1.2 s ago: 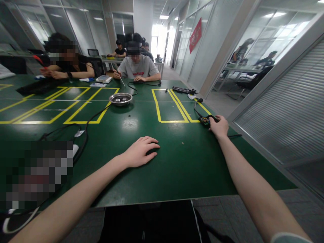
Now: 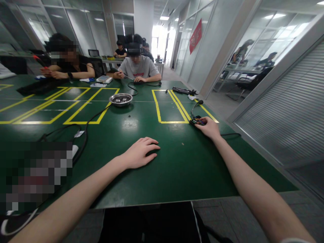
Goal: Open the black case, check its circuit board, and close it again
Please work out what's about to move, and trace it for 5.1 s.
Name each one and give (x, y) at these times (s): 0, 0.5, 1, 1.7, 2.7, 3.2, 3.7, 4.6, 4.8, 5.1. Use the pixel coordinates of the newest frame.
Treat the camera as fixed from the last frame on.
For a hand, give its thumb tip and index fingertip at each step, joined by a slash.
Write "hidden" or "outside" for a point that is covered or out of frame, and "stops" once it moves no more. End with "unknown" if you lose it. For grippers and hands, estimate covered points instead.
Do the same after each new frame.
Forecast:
black plastic case lid: (193, 122) hidden hidden hidden (156, 140) stops
black plastic case base: (197, 124) (160, 154) (163, 157) stops
green circuit board with power cord: (200, 121) (160, 152) (161, 148) (159, 150) (158, 150) (158, 149) (157, 149) (158, 156) stops
left hand: (156, 155)/(161, 151) (159, 157)/(160, 148) (156, 157)/(160, 140) (155, 158)/(159, 145) (154, 156)/(156, 149) (155, 156)/(158, 149) (148, 148)/(145, 150) (151, 159)/(147, 158) (151, 159)/(148, 158) (149, 150)/(147, 154)
right hand: (193, 125)/(197, 121) (160, 159)/(156, 150) (161, 153)/(156, 145) (158, 154)/(154, 148) (158, 154)/(153, 147) (157, 154)/(154, 145) (159, 151)/(155, 143) (165, 155)/(168, 158) (163, 150)/(171, 156) (162, 147)/(168, 153)

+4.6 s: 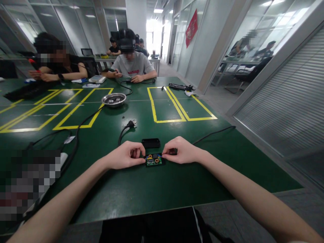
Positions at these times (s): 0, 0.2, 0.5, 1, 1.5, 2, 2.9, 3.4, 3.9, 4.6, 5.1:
black plastic case lid: (151, 143) (151, 143) (151, 143) (152, 143) (153, 152) (154, 155) (155, 156) (156, 156) (159, 156) (158, 156) (157, 154)
left hand: (147, 163)/(142, 161) (147, 162)/(144, 161) (145, 153)/(143, 157) (145, 145)/(143, 145) (150, 164)/(152, 149) (152, 164)/(157, 154) (152, 164)/(158, 153) (148, 165)/(159, 152) (151, 146)/(150, 151) (153, 150)/(151, 154) (156, 157)/(150, 156)
right hand: (162, 156)/(165, 159) (160, 151)/(168, 157) (158, 147)/(165, 153) (159, 143)/(160, 139) (158, 155)/(158, 149) (161, 161)/(164, 155) (164, 161)/(167, 156) (160, 158)/(171, 154) (164, 139)/(176, 148) (161, 147)/(174, 151) (159, 160)/(163, 155)

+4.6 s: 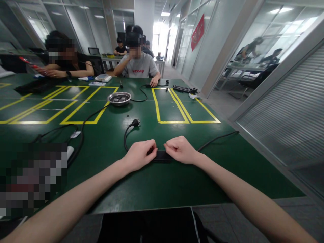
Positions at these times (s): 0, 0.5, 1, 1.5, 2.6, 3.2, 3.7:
black plastic case lid: (161, 155) (160, 152) (159, 153) (160, 148) (201, 118) stops
black plastic case base: (161, 159) (160, 155) (159, 156) (160, 152) (200, 120) stops
left hand: (155, 149)/(153, 153) (158, 157)/(152, 155) (158, 162)/(150, 156) (157, 155)/(152, 151) (154, 157)/(159, 151) stops
right hand: (164, 147)/(176, 151) (161, 159)/(165, 154) (160, 162)/(163, 155) (159, 156)/(160, 150) (197, 117)/(198, 113) (201, 118)/(201, 115) (199, 120)/(201, 117)

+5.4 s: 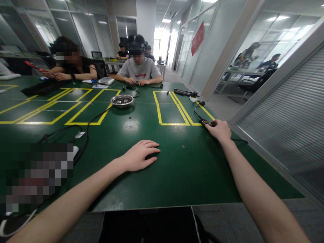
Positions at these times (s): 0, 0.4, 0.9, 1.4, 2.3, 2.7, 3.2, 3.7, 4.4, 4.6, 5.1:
black plastic case lid: hidden (205, 124) (196, 124) (186, 127) (155, 137) stops
black plastic case base: hidden (209, 128) (200, 128) (163, 165) (163, 163) (161, 160) stops
green circuit board with power cord: hidden (215, 120) (203, 125) (160, 155) (160, 149) (156, 149) (156, 147) (157, 144) (156, 157) stops
left hand: (156, 159)/(161, 153) (156, 158)/(161, 153) (156, 159)/(161, 153) (160, 163)/(162, 151) (155, 158)/(160, 141) (152, 157)/(158, 141) (151, 154)/(156, 140) (145, 146)/(144, 145) (145, 154)/(141, 158) (148, 151)/(145, 156) (151, 149)/(148, 153)

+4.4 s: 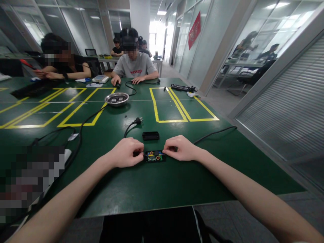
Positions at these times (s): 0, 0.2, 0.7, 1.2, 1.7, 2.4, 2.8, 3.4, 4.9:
black plastic case lid: (150, 136) (150, 136) (150, 136) (150, 136) (150, 136) (150, 136) (150, 136) (150, 136) (156, 143)
left hand: (142, 154)/(138, 157) (145, 150)/(142, 156) (148, 147)/(146, 152) (148, 147)/(147, 151) (149, 147)/(147, 151) (149, 145)/(150, 148) (150, 147)/(151, 150) (151, 148)/(152, 150) (147, 146)/(153, 143)
right hand: (163, 152)/(167, 155) (163, 151)/(167, 155) (162, 149)/(165, 153) (160, 147)/(161, 150) (158, 148)/(160, 150) (159, 148)/(159, 150) (161, 155)/(161, 153) (160, 147)/(157, 146) (163, 146)/(157, 144)

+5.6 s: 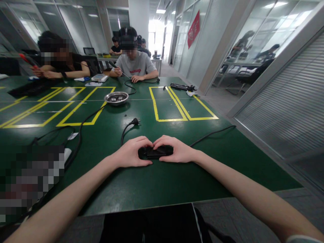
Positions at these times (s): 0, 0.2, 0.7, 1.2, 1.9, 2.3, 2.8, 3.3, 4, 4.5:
black plastic case lid: (155, 151) (155, 151) (155, 146) (153, 145) (155, 144) (155, 145) (154, 146) (168, 126) (202, 116) (204, 116)
black plastic case base: (155, 156) (155, 156) (155, 150) (154, 149) (155, 148) (155, 148) (154, 149) (167, 129) (201, 118) (204, 118)
left hand: (151, 162)/(152, 151) (150, 159)/(150, 151) (153, 152)/(152, 147) (154, 147)/(148, 151) (153, 150)/(149, 145) (154, 151)/(153, 144) (155, 149)/(151, 149) (152, 147)/(155, 131) (155, 156)/(160, 145) (155, 156)/(159, 145)
right hand: (159, 161)/(154, 152) (158, 162)/(152, 151) (157, 153)/(153, 145) (161, 148)/(151, 145) (158, 150)/(154, 142) (156, 151)/(154, 143) (158, 150)/(150, 143) (167, 132)/(164, 121) (198, 117)/(204, 113) (199, 120)/(205, 115)

